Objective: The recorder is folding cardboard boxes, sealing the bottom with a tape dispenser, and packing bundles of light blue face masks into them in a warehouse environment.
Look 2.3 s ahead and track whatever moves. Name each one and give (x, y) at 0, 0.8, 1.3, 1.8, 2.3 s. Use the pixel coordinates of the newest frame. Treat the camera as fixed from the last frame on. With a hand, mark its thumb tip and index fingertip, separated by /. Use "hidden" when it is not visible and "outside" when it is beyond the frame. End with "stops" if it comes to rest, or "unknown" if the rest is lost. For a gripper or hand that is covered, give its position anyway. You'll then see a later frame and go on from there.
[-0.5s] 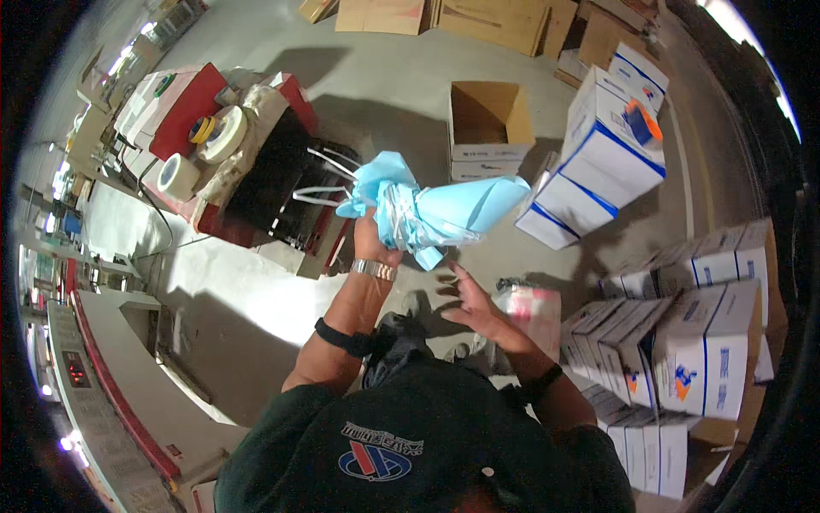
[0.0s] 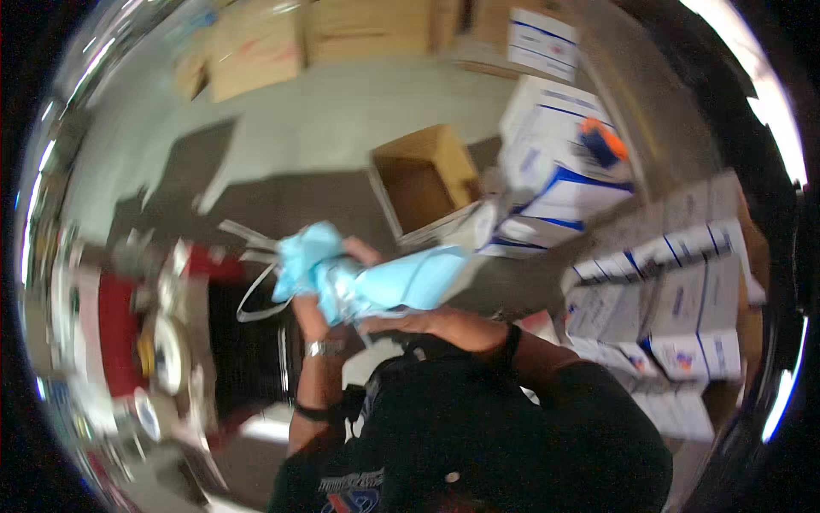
light blue bundle with white straps: (359, 281) (410, 113) (407, 81) (352, 62) (241, 53)
left hand: (311, 269)/(314, 248) (412, 118)/(423, 109) (384, 77)/(403, 72) (340, 66)/(351, 49) (245, 62)/(247, 59)
right hand: (360, 330)/(353, 243) (394, 110)/(414, 85) (393, 82)/(410, 74) (344, 68)/(354, 62) (240, 47)/(240, 33)

